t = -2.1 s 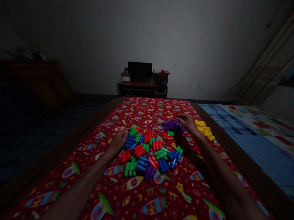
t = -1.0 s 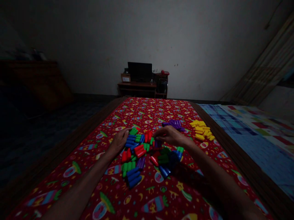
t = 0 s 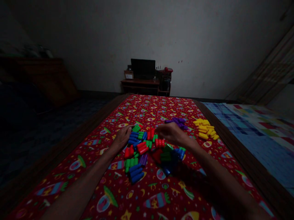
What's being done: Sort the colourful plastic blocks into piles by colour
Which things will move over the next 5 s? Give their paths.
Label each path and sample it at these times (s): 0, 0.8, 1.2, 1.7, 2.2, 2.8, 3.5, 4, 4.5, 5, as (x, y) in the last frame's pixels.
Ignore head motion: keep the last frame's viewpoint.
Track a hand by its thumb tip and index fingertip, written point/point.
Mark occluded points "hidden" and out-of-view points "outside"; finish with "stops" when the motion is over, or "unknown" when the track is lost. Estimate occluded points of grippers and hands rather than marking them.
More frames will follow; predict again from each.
purple plastic block: (143, 159) (173, 122) (185, 124) hidden hidden hidden hidden hidden hidden hidden
bunch of purple blocks: (177, 123) (177, 123) (177, 123) (177, 123) (185, 123) (177, 121) (180, 123) stops
bunch of yellow blocks: (206, 129) (206, 129) (206, 129) (206, 129) (206, 129) (206, 129) (216, 130) (204, 125) (202, 123) (200, 123)
right hand: (162, 133)/(157, 133) (174, 124)/(170, 124) (189, 121)/(189, 122) (189, 124)/(187, 125) (165, 124)/(164, 120) (174, 123)/(174, 116) (190, 126)/(191, 117) (196, 132)/(207, 123) (200, 126)/(206, 120) (204, 125)/(206, 120)

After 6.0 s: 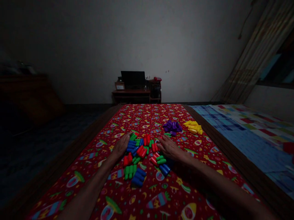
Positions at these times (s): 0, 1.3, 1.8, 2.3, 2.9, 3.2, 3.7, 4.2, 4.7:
blue four-tube block: (139, 177) (132, 189) (136, 187) stops
green four-tube block: (130, 172) (121, 187) (125, 183) (129, 179) stops
bunch of red, green and blue blocks: (145, 153) (149, 166) (148, 166) (149, 166) (155, 168) stops
small blue block: hidden hidden hidden hidden (180, 148) (170, 160) (203, 141) (208, 144) (208, 144)
blue ridged block: hidden hidden hidden hidden hidden hidden (135, 158) (139, 153) (163, 159)
left hand: (129, 135)/(133, 133) (142, 148)/(148, 143) (143, 169)/(140, 149) (138, 149)/(140, 149) (150, 159)/(152, 152) (161, 171)/(160, 170) (136, 150)/(132, 144) (142, 158)/(140, 150) (157, 169)/(157, 155)
right hand: (157, 146)/(156, 140) (165, 146)/(160, 139) (156, 147)/(149, 144) (168, 165)/(161, 151) (177, 154)/(173, 149) (171, 161)/(166, 160) (200, 141)/(202, 146) (184, 142)/(181, 145) (168, 158)/(168, 163)

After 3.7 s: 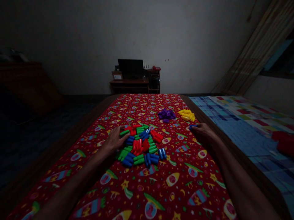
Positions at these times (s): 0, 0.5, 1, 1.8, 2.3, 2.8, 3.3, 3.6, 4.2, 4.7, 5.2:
blue ridged block: (130, 141) (132, 135) (152, 139) (192, 127) hidden hidden hidden hidden hidden hidden hidden
blue ridged block: hidden hidden hidden (154, 132) (188, 122) hidden hidden hidden hidden hidden hidden
blue ridged block: (145, 134) (145, 134) (145, 134) (145, 134) (145, 134) (149, 128) (189, 119) (193, 128) (193, 128) hidden hidden
blue ridged block: hidden hidden hidden hidden hidden hidden hidden (131, 140) (145, 139) (174, 126) hidden
left hand: (130, 134)/(127, 129) (135, 140)/(134, 134) (147, 148)/(148, 136) (153, 135)/(156, 127) (144, 128)/(146, 126) (151, 132)/(151, 126) (149, 128)/(151, 122) (129, 140)/(132, 137) (143, 142)/(144, 136) (145, 147)/(148, 145) (140, 153)/(145, 144)
right hand: (191, 127)/(192, 132) (174, 126)/(172, 129) (157, 139)/(158, 144) (172, 126)/(170, 127) (188, 119)/(186, 119) (181, 119)/(178, 120) (189, 117)/(187, 114) (196, 122)/(194, 123) (166, 130)/(162, 128) (172, 131)/(170, 125) unknown

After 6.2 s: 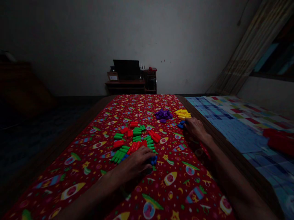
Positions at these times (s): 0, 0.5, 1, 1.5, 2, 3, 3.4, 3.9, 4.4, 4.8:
blue four-tube block: (125, 161) (125, 161) (125, 161) (125, 161) (125, 161) (125, 161) (125, 161) (158, 139) (180, 124) (188, 128)
blue two-tube block: (153, 160) (151, 162) (165, 134) (183, 126) hidden hidden hidden hidden hidden hidden
blue two-tube block: hidden hidden (149, 155) (152, 154) (176, 125) hidden hidden hidden hidden hidden
left hand: (151, 165)/(156, 158) (150, 168)/(155, 158) (148, 156)/(147, 156) (149, 155)/(149, 153) (141, 143)/(143, 140) (110, 134)/(113, 134) (112, 134)/(115, 133) stops
right hand: (185, 125)/(184, 122) (166, 135)/(164, 136) (169, 135)/(168, 137) (182, 123)/(180, 124) (176, 125)/(175, 128) (189, 119)/(189, 127) (177, 119)/(173, 121) (126, 171)/(121, 168) (182, 124)/(177, 120) (191, 123)/(188, 122)

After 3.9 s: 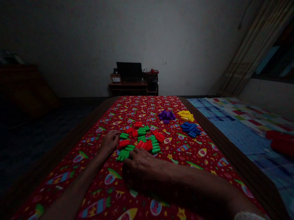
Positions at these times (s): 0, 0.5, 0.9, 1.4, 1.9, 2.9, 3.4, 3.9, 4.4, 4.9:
blue four-tube block: (161, 140) (184, 124) (192, 128) hidden hidden hidden hidden hidden hidden hidden
green four-tube block: (123, 155) (123, 155) (123, 155) (123, 155) (125, 157) (121, 166) stops
bunch of red, green and blue blocks: (141, 141) (141, 141) (141, 141) (140, 144) (139, 148) (144, 156) stops
small green block: hidden hidden hidden hidden hidden (149, 132) (169, 130) stops
green ridged block: hidden hidden hidden hidden hidden hidden (142, 149) (144, 146) (161, 130) (162, 131)
green ridged block: hidden hidden hidden hidden hidden (133, 144) (133, 144) (134, 146) (134, 141) (143, 139)
left hand: (118, 135)/(122, 135) (119, 136)/(122, 135) (119, 135)/(122, 133) (119, 134)/(123, 128) (124, 135)/(130, 132) (123, 134)/(129, 139) (124, 135)/(129, 140) (134, 147)/(136, 141) (135, 142)/(136, 137) (142, 136)/(139, 138)
right hand: (132, 169)/(127, 166) (185, 124)/(181, 121) (194, 123)/(191, 122) (141, 122)/(139, 123) unknown

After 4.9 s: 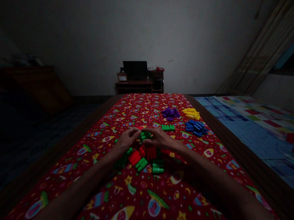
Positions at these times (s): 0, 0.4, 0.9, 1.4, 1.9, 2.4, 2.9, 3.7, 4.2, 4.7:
green ridged block: (145, 136) (168, 125) hidden hidden hidden hidden hidden hidden hidden hidden
green ridged block: hidden (143, 134) (146, 134) (172, 126) hidden hidden hidden hidden hidden hidden
small green block: (158, 150) (158, 150) (158, 150) (158, 150) (158, 150) (164, 140) (169, 131) hidden hidden hidden
green two-tube block: hidden hidden hidden (127, 151) (127, 151) (129, 150) (133, 145) (164, 129) hidden hidden
left hand: (143, 132)/(140, 134) (142, 134)/(138, 134) (147, 136)/(143, 136) (132, 131)/(132, 130) (133, 135)/(135, 133) (128, 153)/(135, 149) (136, 142)/(137, 140) (133, 134)/(135, 132) (131, 160)/(138, 153) (122, 164)/(125, 152)
right hand: (143, 143)/(138, 133) (167, 124)/(164, 122) (149, 132)/(144, 128) (178, 127)/(173, 125) (163, 133)/(158, 131) unknown

